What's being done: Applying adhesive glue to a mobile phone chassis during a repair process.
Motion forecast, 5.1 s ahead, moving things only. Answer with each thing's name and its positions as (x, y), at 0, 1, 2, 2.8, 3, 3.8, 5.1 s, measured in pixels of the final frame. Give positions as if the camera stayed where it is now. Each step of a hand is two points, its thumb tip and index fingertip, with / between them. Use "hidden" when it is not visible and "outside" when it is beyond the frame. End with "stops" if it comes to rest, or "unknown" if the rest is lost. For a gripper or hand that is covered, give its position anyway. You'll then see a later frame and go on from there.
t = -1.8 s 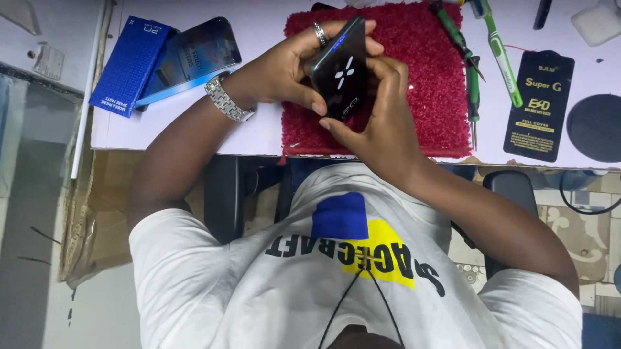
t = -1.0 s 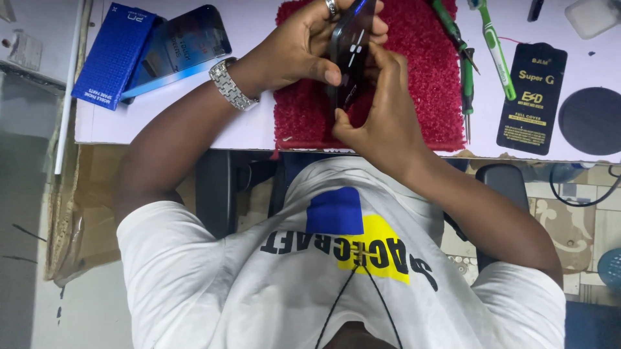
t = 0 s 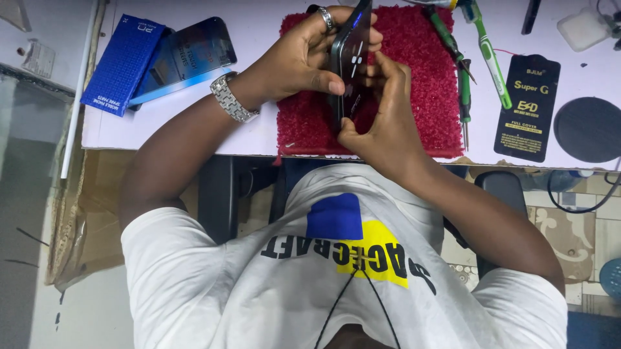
black phone chassis: (341, 63) (341, 56) (324, 70) (301, 77) (302, 78) (305, 94) (311, 115)
phone display panel with gray back: (356, 63) (362, 58) (375, 69) (414, 82) (425, 83) (425, 98) (414, 109)
left hand: (344, 90)/(365, 21) (335, 93)/(356, 20) (322, 98)/(329, 25) (293, 120)/(278, 35) (292, 120)/(273, 34) (292, 139)/(275, 68) (283, 162)/(274, 99)
right hand: (344, 123)/(376, 52) (339, 120)/(367, 61) (359, 116)/(377, 54) (396, 130)/(422, 52) (411, 128)/(446, 48) (433, 144)/(474, 63) (452, 141)/(475, 86)

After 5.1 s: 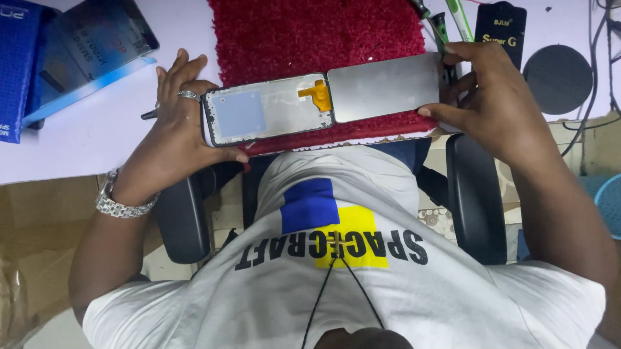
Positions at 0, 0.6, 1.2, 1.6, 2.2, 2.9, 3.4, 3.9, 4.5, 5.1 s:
black phone chassis: (269, 109) (288, 107) stops
phone display panel with gray back: (385, 88) (400, 86) stops
silver and yellow glue tube: hidden hidden hidden outside (238, 100) (269, 82) (283, 85) (312, 89) (291, 113) (285, 115)
left hand: (247, 165)/(220, 92) (261, 173)/(236, 87) (256, 141)/(214, 81) (273, 168)/(224, 86) (241, 146)/(230, 112) (244, 139)/(236, 103) (229, 139)/(237, 104) (263, 160)/(212, 86) (260, 152)/(214, 89) (261, 151)/(215, 88)
right hand: (427, 117)/(447, 52) (434, 65)/(456, 23) unknown

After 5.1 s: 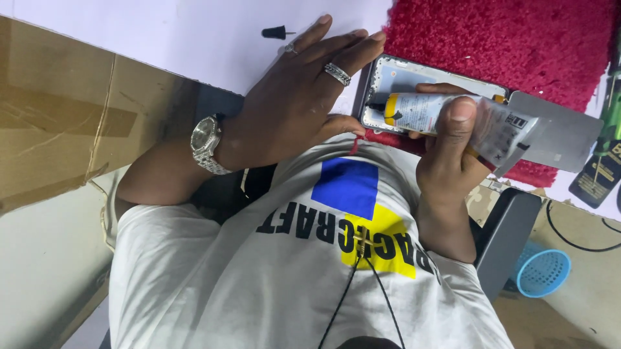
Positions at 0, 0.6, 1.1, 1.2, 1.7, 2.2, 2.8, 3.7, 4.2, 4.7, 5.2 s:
right hand: (463, 109)/(442, 100) (462, 108)/(435, 96) (461, 109)/(447, 105) (461, 108)/(440, 114) (459, 107)/(434, 104) (459, 105)/(429, 106) (455, 110)/(444, 115) (454, 111)/(430, 105) (456, 111)/(444, 113) (458, 113)/(434, 110) (456, 115)/(437, 112)

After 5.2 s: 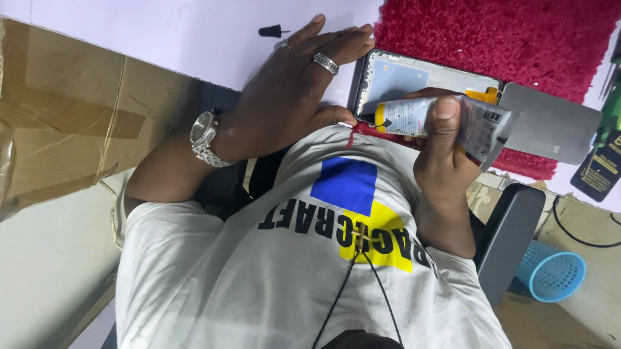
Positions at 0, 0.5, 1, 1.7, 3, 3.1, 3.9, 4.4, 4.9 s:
silver and yellow glue tube: (436, 119) (440, 120) (442, 120) (446, 122) (450, 122) (448, 123) (559, 131) (474, 115) (457, 112)
left hand: (357, 120)/(367, 39) (353, 119)/(367, 38) (353, 120)/(366, 37) (356, 121)/(365, 34) (353, 121)/(361, 36) (354, 121)/(362, 38) (354, 146)/(359, 28) (364, 128)/(366, 30) (360, 125)/(366, 28)
right hand: (448, 107)/(430, 106) (450, 105)/(425, 103) (452, 104)/(433, 127) (456, 109)/(446, 113) (458, 109)/(469, 107) (456, 111)/(465, 108) (565, 128)/(536, 105) (467, 101)/(443, 108) (455, 100)/(447, 108)

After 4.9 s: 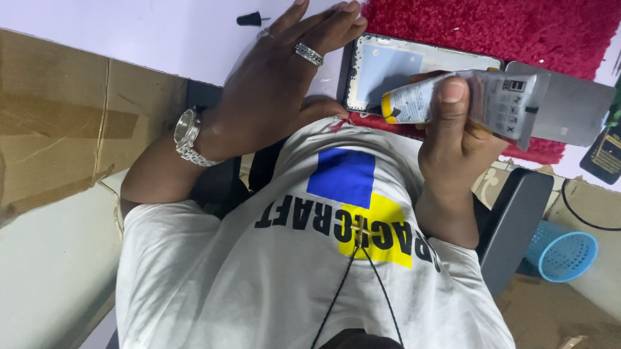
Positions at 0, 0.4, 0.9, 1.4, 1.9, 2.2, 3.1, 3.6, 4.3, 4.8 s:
silver and yellow glue tube: (456, 100) (459, 101) (461, 102) (462, 103) (469, 105) (466, 105) (472, 107) (473, 109) (479, 110) (482, 111)
right hand: (453, 87)/(445, 96) (456, 90)/(446, 95) (462, 87)/(450, 96) (465, 86)/(453, 90) (468, 91)/(456, 100) (468, 88)/(453, 105) (471, 93)/(459, 103) (474, 95)/(462, 108) (480, 94)/(470, 101) (485, 97)/(476, 105)

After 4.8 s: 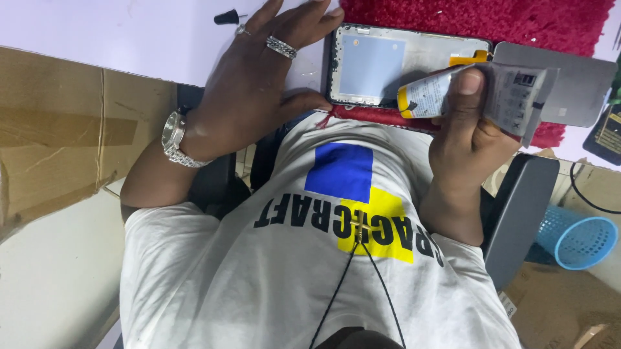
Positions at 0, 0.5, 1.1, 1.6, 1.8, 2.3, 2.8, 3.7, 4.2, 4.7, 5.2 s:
silver and yellow glue tube: (470, 93) (475, 95) (479, 95) (483, 96) (484, 96) (488, 97) (491, 99) (490, 101) (494, 102) stops
right hand: (470, 78)/(464, 88) (476, 79)/(466, 92) (482, 79)/(471, 104) (485, 76)/(478, 105) (486, 78)/(477, 96) (489, 78)/(484, 96) (495, 79)/(487, 112) (496, 80)/(491, 95) (497, 87)/(521, 99) (501, 86)/(493, 106) (501, 87)/(503, 90)

